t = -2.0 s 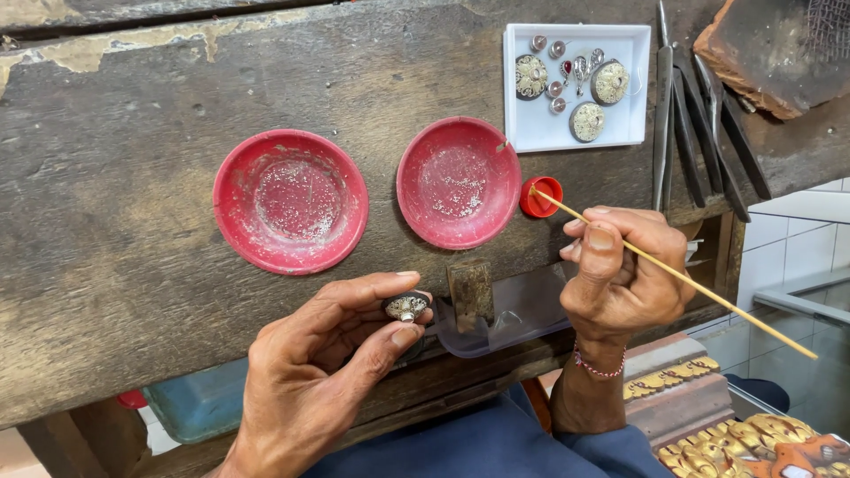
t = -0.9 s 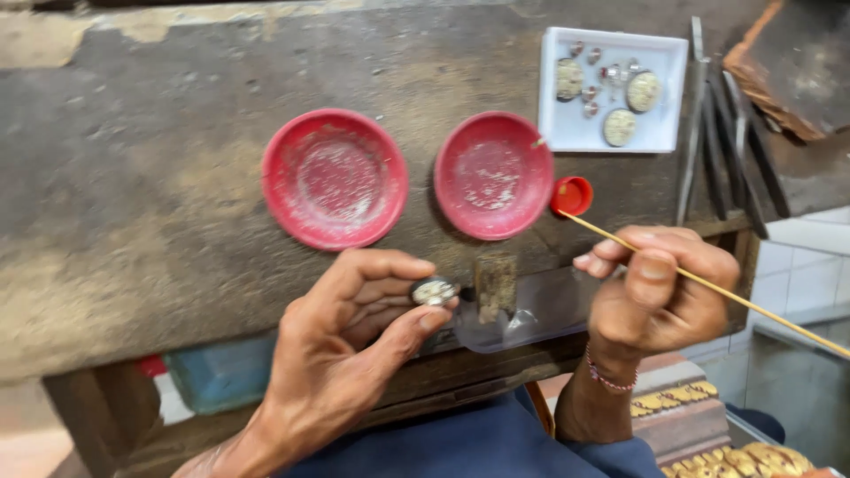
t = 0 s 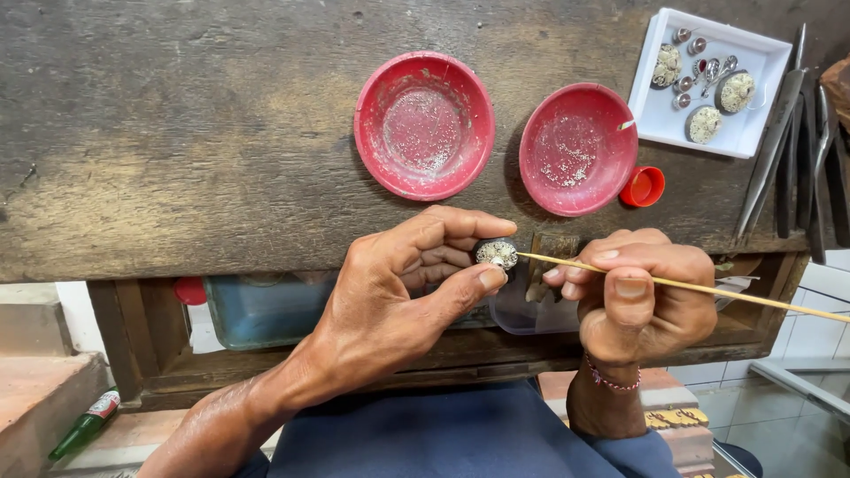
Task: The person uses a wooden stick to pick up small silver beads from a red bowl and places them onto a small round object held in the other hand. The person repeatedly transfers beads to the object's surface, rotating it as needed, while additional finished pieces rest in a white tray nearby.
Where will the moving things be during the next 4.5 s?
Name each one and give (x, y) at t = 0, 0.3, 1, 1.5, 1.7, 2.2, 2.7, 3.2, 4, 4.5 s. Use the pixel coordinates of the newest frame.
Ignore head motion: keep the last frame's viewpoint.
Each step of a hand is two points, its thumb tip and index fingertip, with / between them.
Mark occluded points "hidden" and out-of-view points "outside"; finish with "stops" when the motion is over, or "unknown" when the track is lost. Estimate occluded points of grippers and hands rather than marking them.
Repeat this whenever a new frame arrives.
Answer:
thin wooden stick: (688, 285) (687, 284) (683, 285) (685, 290) (679, 291) (619, 251) (566, 236) (539, 231) (518, 233) (519, 229)
small round silver-beaded ornament: (497, 255) (497, 254) (494, 254) (493, 254) (489, 259) (402, 248) (383, 233) (378, 225) stops
left hand: (498, 275)/(509, 233) (497, 276)/(508, 231) (495, 277)/(505, 231) (496, 275)/(506, 232) (495, 282)/(505, 237) (405, 267)/(412, 226) (390, 255)/(384, 210) (379, 250)/(376, 205) stops
right hand: (631, 266)/(612, 259) (627, 264)/(607, 257) (629, 261)/(610, 262) (632, 268)/(594, 263) (641, 271)/(617, 257) (578, 225)/(580, 209) (529, 209)/(539, 201) (493, 201)/(510, 199) (471, 200)/(486, 200) (471, 196)/(488, 193)

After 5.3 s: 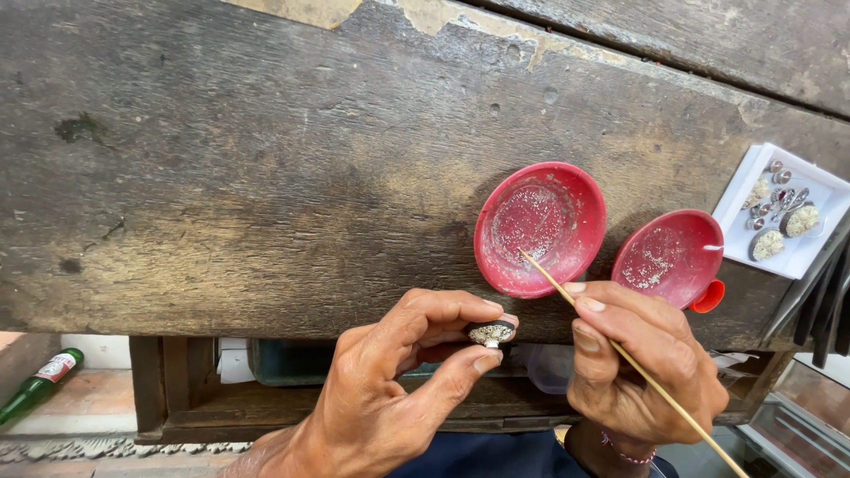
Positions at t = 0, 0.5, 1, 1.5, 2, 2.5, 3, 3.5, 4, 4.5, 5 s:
thin wooden stick: (639, 368) (642, 374) (640, 369) (636, 369) (657, 397) (695, 411) (692, 405) (691, 401) stops
right hand: (591, 319)/(599, 312) (588, 319)/(598, 313) (587, 314)/(598, 309) (583, 313)/(594, 308) (603, 349)/(606, 332) (636, 382)/(630, 357) (623, 371)/(618, 353) stops

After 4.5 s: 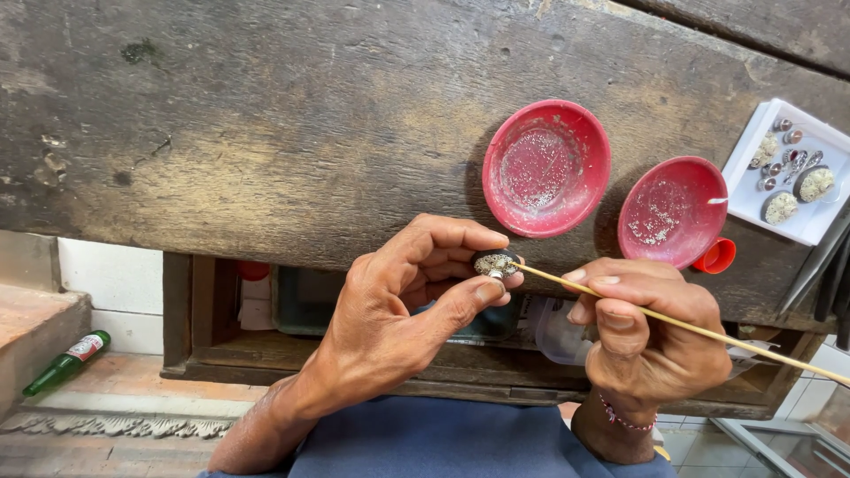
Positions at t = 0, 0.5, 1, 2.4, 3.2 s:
thin wooden stick: (684, 325) (686, 323) (696, 331) (829, 379) (844, 372)
small round silver-beaded ornament: (497, 264) (496, 266) (496, 270) (533, 283) (522, 279)
left hand: (496, 292)/(499, 246) (497, 290)/(500, 249) (499, 297)/(495, 259) (533, 309)/(527, 270) (518, 302)/(514, 263)
right hand: (617, 300)/(614, 288) (622, 299)/(614, 289) (650, 313)/(644, 296) (791, 326)/(780, 322) (794, 305)/(774, 299)

